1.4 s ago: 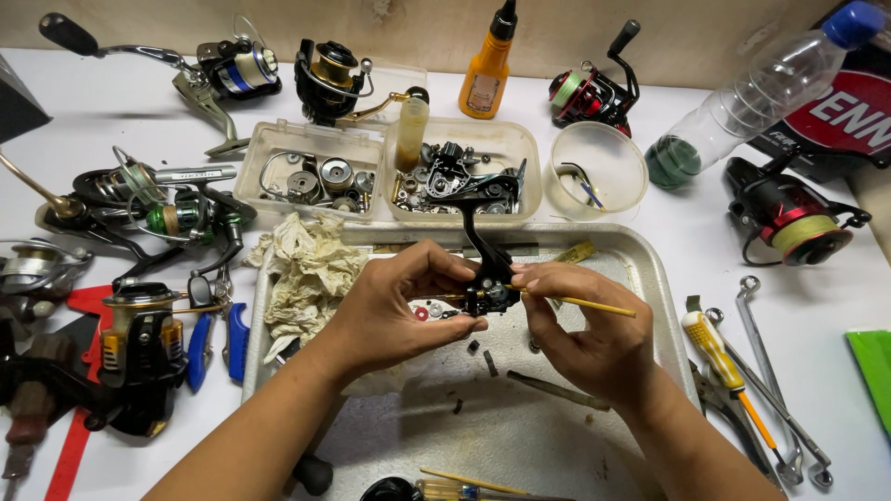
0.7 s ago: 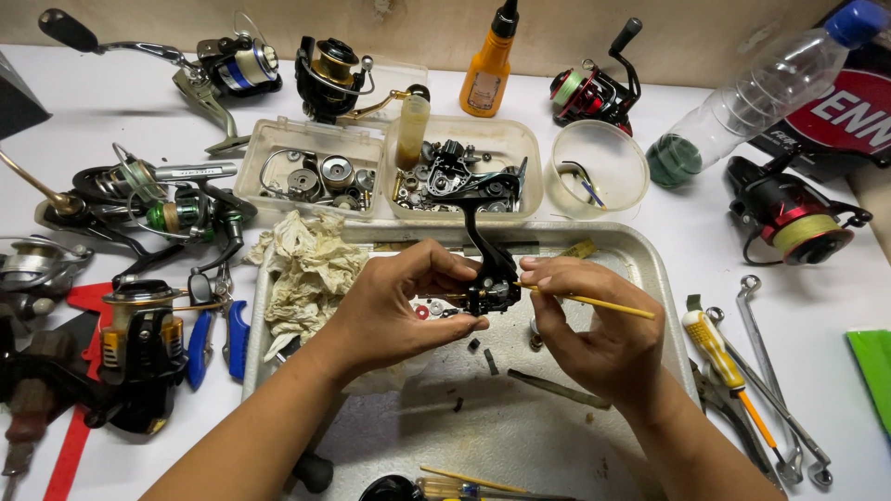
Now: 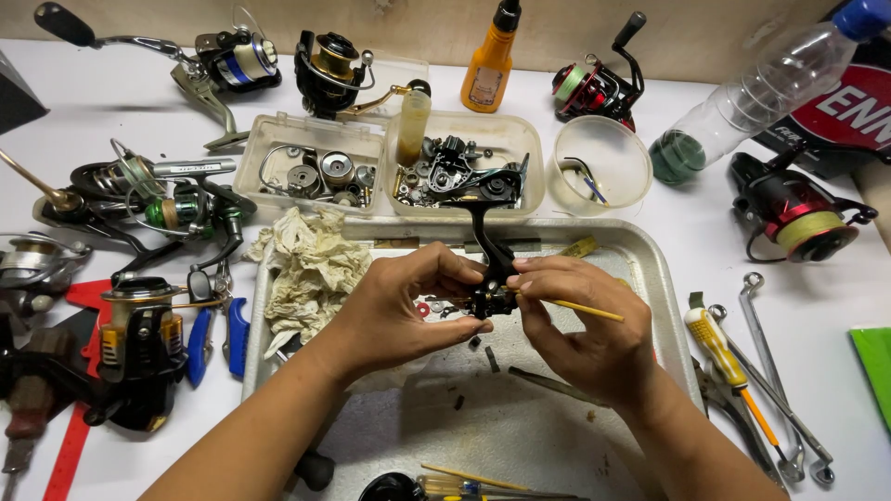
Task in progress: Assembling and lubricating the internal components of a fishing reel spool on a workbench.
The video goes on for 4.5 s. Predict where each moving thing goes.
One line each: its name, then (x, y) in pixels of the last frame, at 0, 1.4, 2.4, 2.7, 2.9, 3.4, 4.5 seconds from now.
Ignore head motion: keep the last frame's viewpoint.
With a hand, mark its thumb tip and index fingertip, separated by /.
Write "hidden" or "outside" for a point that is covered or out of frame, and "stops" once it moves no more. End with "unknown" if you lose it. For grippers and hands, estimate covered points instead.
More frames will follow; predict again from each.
black fishing reel body: (494, 281) (489, 262) (497, 274) stops
thin wooden stick: (571, 305) (588, 418) stops
silver drive gear: hidden (548, 324) (575, 255) (565, 265) (563, 267) (523, 291) hidden
left hand: (481, 323)/(479, 276) (466, 305)/(452, 257) (484, 330)/(475, 273) (489, 332)/(482, 283) (488, 332)/(481, 283) (489, 334)/(486, 289) (488, 339)/(492, 297)
right hand: (515, 285)/(518, 292) (552, 329)/(552, 305) (582, 274)/(574, 239) (577, 280)/(566, 249) (568, 285)/(562, 252) (523, 306)/(531, 281) (503, 306)/(510, 293)

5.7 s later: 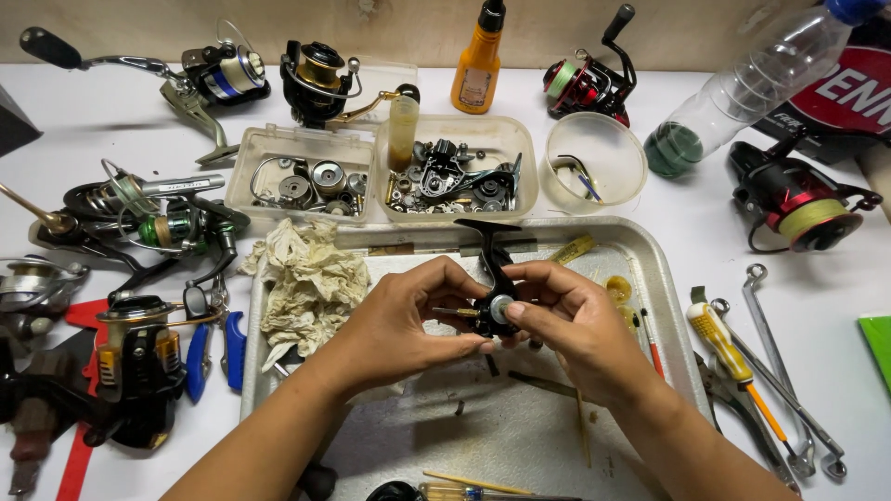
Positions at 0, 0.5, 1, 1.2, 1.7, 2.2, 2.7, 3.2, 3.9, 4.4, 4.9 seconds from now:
black fishing reel body: (497, 296) (498, 298) (499, 300) (500, 300) (495, 292) (490, 282) (500, 276) stops
silver drive gear: (503, 309) (505, 311) (507, 312) (508, 312) (500, 301) (493, 285) (505, 277) stops
left hand: (484, 345)/(485, 292) (487, 348)/(484, 295) (489, 352)/(487, 300) (489, 352)/(487, 301) (485, 340)/(475, 289) (482, 324)/(468, 274) (479, 302)/(476, 271) (471, 289)/(465, 298) stops
right hand: (510, 310)/(500, 274) (510, 312)/(501, 278) (511, 312)/(499, 280) (511, 312)/(500, 281) (518, 304)/(505, 260) (525, 294)/(498, 265) (537, 291)/(507, 271) stops

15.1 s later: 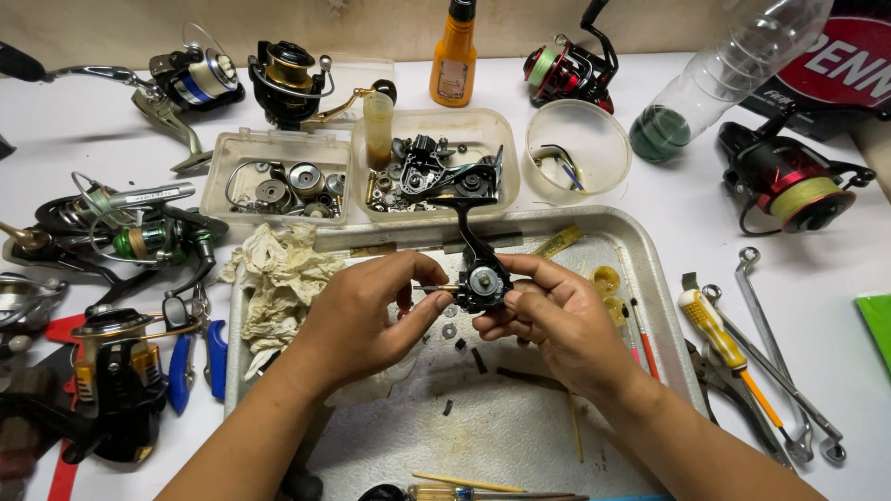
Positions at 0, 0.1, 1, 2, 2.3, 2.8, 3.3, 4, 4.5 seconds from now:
left hand: (443, 299)/(445, 285) (440, 294)/(444, 287) (438, 292)/(440, 288) (437, 293)/(442, 279) (437, 291)/(443, 279) stops

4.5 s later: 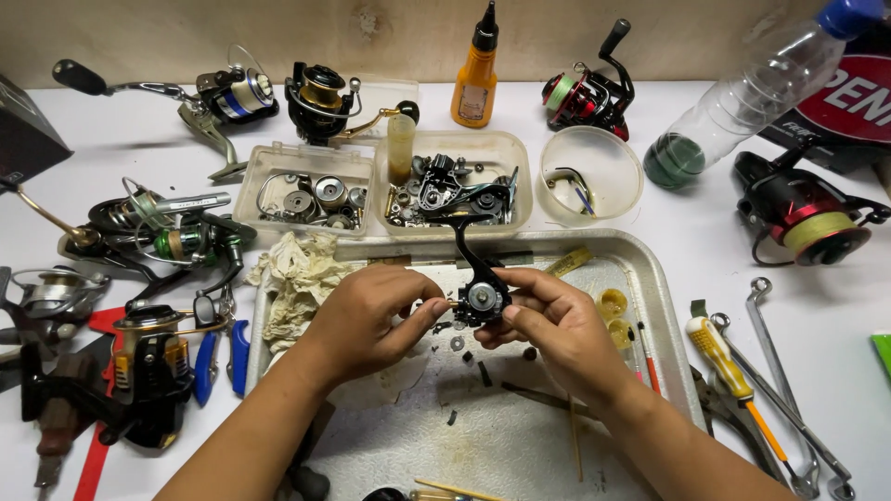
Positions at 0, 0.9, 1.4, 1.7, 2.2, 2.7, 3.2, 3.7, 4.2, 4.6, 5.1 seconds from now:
black fishing reel body: (480, 287) (483, 281) (486, 282) (485, 281) (485, 280) (485, 282) (474, 287) (375, 202) (227, 211) (105, 356) (286, 380)
silver drive gear: (482, 298) (487, 291) (488, 291) (488, 290) (488, 289) (486, 292) (475, 299) (387, 211) (242, 220) (125, 361) (301, 387)
wad of crumpled stained tissues: (295, 284) (295, 284) (295, 284) (295, 284) (295, 284) (295, 284) (295, 284) (295, 284) (297, 315) (283, 304) (283, 293)
left hand: (444, 299)/(441, 307) (448, 302)/(448, 296) (451, 300)/(453, 296) (449, 302)/(449, 296) (448, 298)/(450, 297) (446, 295)/(445, 300) (456, 327)/(456, 252) (381, 245)/(351, 180) (245, 267)/(197, 211) (133, 415)/(43, 322) (305, 435)/(249, 364)
right hand: (510, 311)/(492, 274) (515, 309)/(497, 271) (517, 309)/(499, 271) (516, 306)/(498, 271) (516, 306)/(498, 270) (516, 311)/(498, 274) (499, 314)/(482, 272) (500, 313)/(486, 272) (317, 318)/(310, 280) (332, 278)/(316, 280) (326, 265)/(328, 280)

